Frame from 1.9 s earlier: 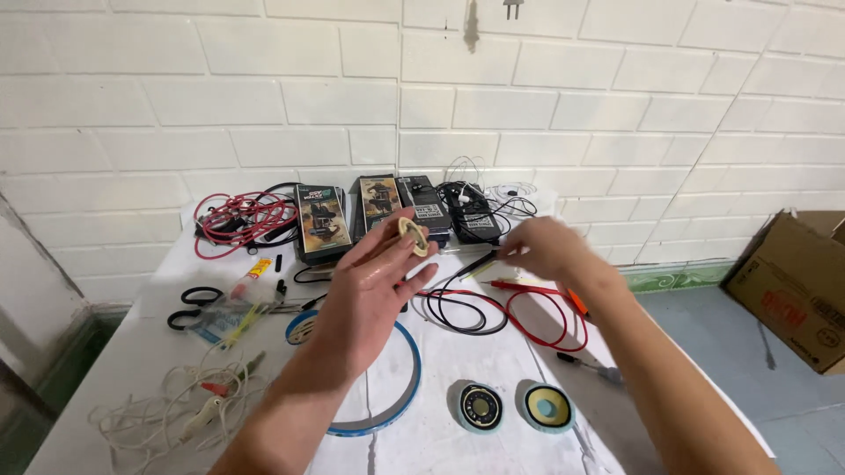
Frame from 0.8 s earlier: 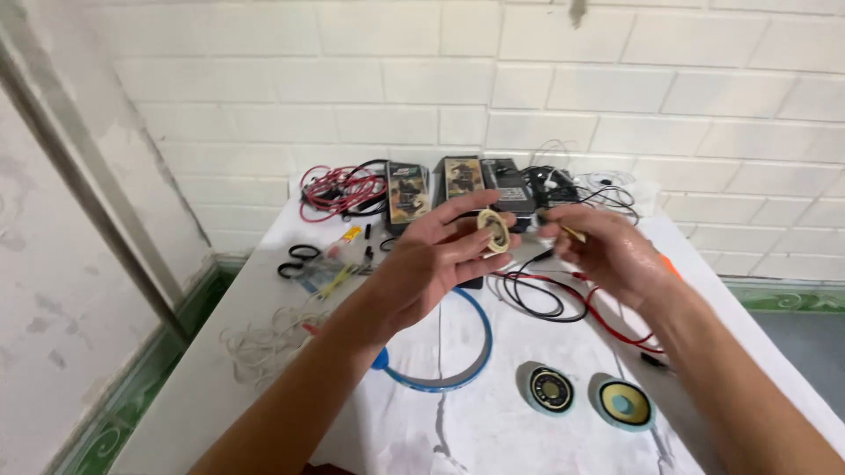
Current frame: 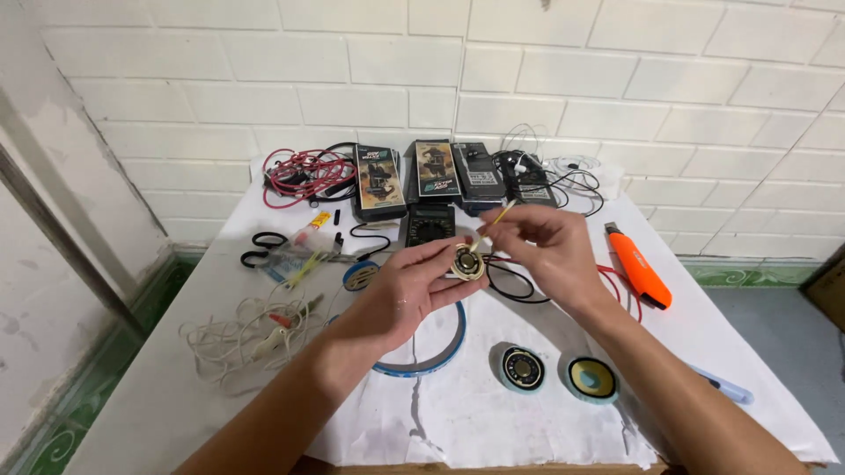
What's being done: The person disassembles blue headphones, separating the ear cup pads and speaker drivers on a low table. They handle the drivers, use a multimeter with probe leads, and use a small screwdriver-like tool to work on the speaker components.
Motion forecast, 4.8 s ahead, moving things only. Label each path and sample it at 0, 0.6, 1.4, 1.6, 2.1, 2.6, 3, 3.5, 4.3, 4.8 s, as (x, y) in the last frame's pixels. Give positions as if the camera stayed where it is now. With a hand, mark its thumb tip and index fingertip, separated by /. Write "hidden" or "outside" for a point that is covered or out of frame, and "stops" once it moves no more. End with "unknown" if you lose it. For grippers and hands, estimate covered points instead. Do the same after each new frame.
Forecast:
cream-rimmed round speaker driver: (466, 263) (468, 275) (461, 310) (459, 343) (461, 390) (467, 386) (471, 376) (474, 378) (475, 379) (482, 373)
yellow cotton swab: (495, 222) (480, 241) (474, 276) (485, 302) (501, 359) (482, 367) (499, 353) (500, 351) (495, 348) (490, 355)
left hand: (453, 244)/(470, 237) (453, 257)/(464, 252) (471, 345)/(466, 290) (475, 376)/(460, 326) (460, 410)/(454, 366) (474, 418)/(461, 362) (475, 400)/(464, 359) (475, 405)/(464, 360) (479, 402)/(466, 363) (490, 400)/(459, 361)
right hand: (486, 238)/(484, 217) (476, 259)/(474, 244) (478, 295)/(475, 276) (483, 322)/(483, 307) (505, 375)/(498, 362) (489, 382)/(486, 365) (511, 364)/(512, 357) (510, 360)/(516, 357) (503, 359)/(503, 349) (493, 367)/(496, 364)

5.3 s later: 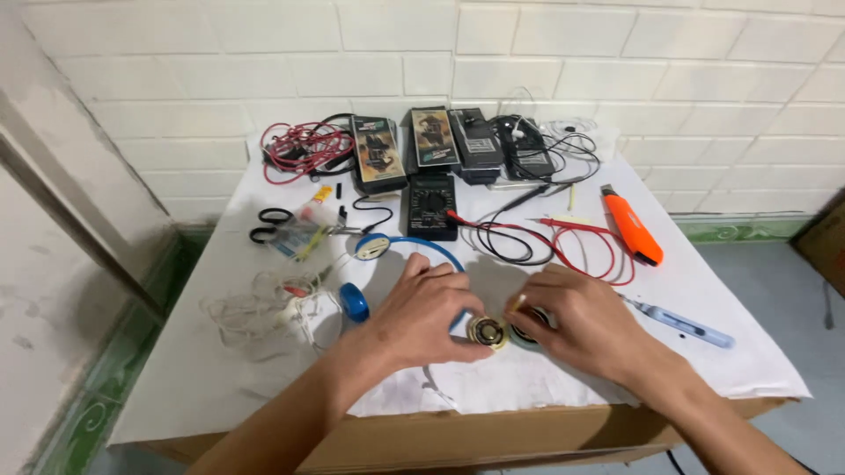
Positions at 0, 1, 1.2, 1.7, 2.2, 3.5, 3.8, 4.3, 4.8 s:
cream-rimmed round speaker driver: (487, 332) (488, 332) (488, 333) (489, 332) (485, 330) (488, 337) (488, 341) (490, 342) (497, 347)
yellow cotton swab: (514, 313) (514, 316) (501, 305) (498, 305) (504, 320) (519, 341) (520, 342) (520, 324) (516, 319)
left hand: (495, 355)/(471, 319) (491, 353)/(477, 319) (494, 351)/(474, 320) (490, 351)/(475, 319) (493, 349)/(463, 319) (492, 357)/(472, 324) (498, 367)/(477, 324) (496, 365)/(481, 327) (492, 367)/(483, 337)
right hand: (513, 320)/(526, 321) (518, 322)/(532, 325) (500, 313)/(514, 317) (498, 311)/(511, 316) (502, 330)/(514, 336) (517, 342)/(522, 347) (520, 342)/(526, 350) (518, 328)/(535, 337) (516, 327)/(533, 337)

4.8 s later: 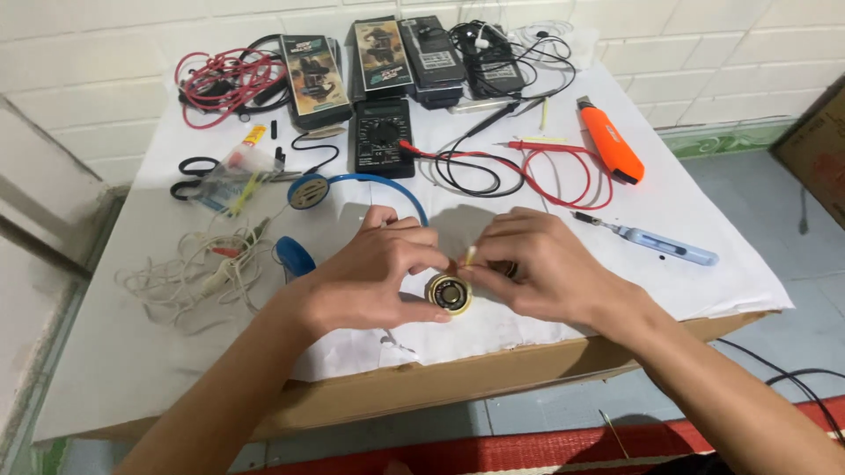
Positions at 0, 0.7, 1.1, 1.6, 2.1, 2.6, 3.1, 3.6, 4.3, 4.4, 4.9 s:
cream-rimmed round speaker driver: (449, 294) (442, 299) (442, 289) (437, 296) (439, 301) (436, 279) (436, 269) (433, 254) (443, 257) (442, 256) (449, 256)
yellow cotton swab: (466, 261) (486, 307) (493, 290) (496, 279) (479, 280) (483, 259) (481, 198) (464, 204) (467, 249) (467, 250) (472, 267)
left hand: (445, 317)/(433, 285) (442, 315)/(428, 286) (430, 309)/(447, 254) (429, 356)/(446, 254) (445, 342)/(431, 286) (457, 303)/(432, 267) (438, 307)/(437, 243) (450, 280)/(429, 238) (444, 281)/(442, 240) stops
right hand: (466, 270)/(487, 280) (484, 313)/(481, 306) (489, 301)/(486, 294) (491, 288)/(488, 283) (480, 289)/(475, 289) (483, 264)/(504, 282) (481, 212)/(472, 206) (458, 217)/(468, 211) (468, 266)/(473, 259) (466, 261)/(469, 255) (472, 270)/(478, 267)

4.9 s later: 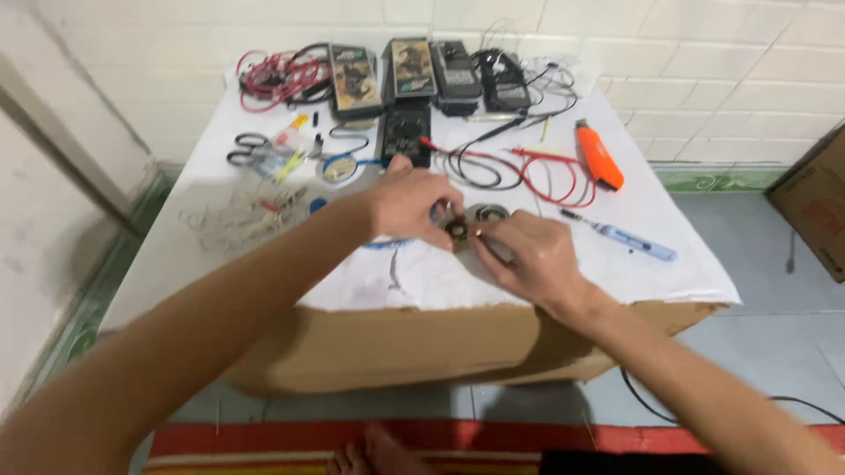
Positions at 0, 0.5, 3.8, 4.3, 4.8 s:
yellow cotton swab: (475, 236) (480, 226) (596, 230) (477, 185) (460, 201)
left hand: (449, 251)/(453, 221) (451, 247)/(455, 218) (324, 365)/(342, 331) (449, 249)/(438, 205) (461, 240)/(440, 209)
right hand: (476, 238)/(480, 237) (480, 228)/(481, 220) (560, 238)/(553, 264) (469, 196)/(463, 143) (458, 203)/(461, 190)

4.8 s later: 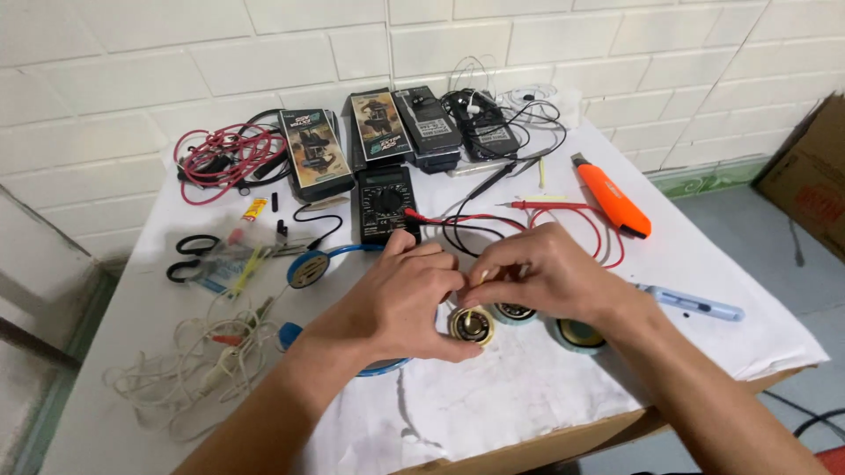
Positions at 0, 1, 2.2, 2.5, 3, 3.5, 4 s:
yellow cotton swab: (471, 303) (470, 284) (475, 287) (470, 291) (472, 311) (485, 297) (490, 298)
left hand: (483, 349)/(445, 310) (476, 349)/(438, 313) (468, 355)/(448, 309) (467, 358)/(442, 320) (476, 359)/(443, 330) (468, 355)/(456, 310) (473, 366)/(455, 318)
right hand: (469, 306)/(469, 288) (460, 309)/(477, 308) (474, 295)/(474, 276) (477, 310)/(469, 292) (478, 325)/(473, 312) (490, 307)/(486, 297) (496, 309)/(494, 299)

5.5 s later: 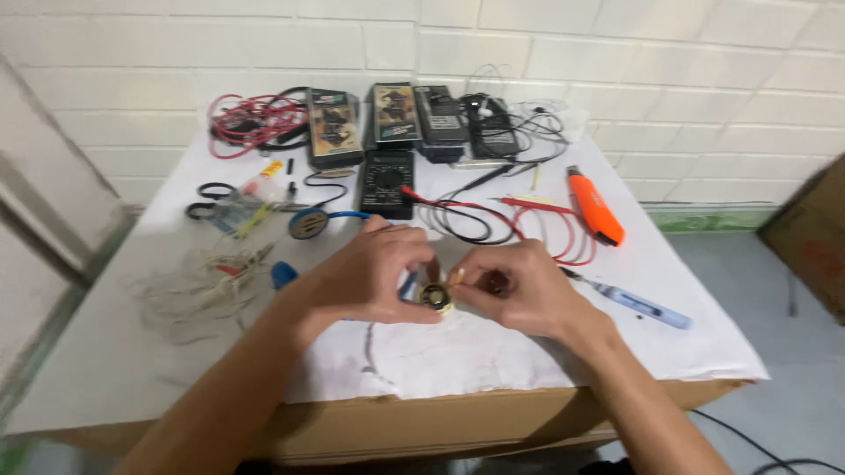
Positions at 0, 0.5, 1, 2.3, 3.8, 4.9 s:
left hand: (443, 327)/(419, 286) (427, 324)/(418, 282) (427, 324)/(423, 287) (443, 333)/(421, 292) (442, 329)/(400, 297) (439, 334)/(411, 300)
right hand: (457, 294)/(459, 287) (454, 302)/(451, 292) (461, 285)/(460, 277) (464, 285)/(458, 272) (454, 286)/(447, 278) (442, 295)/(434, 287)

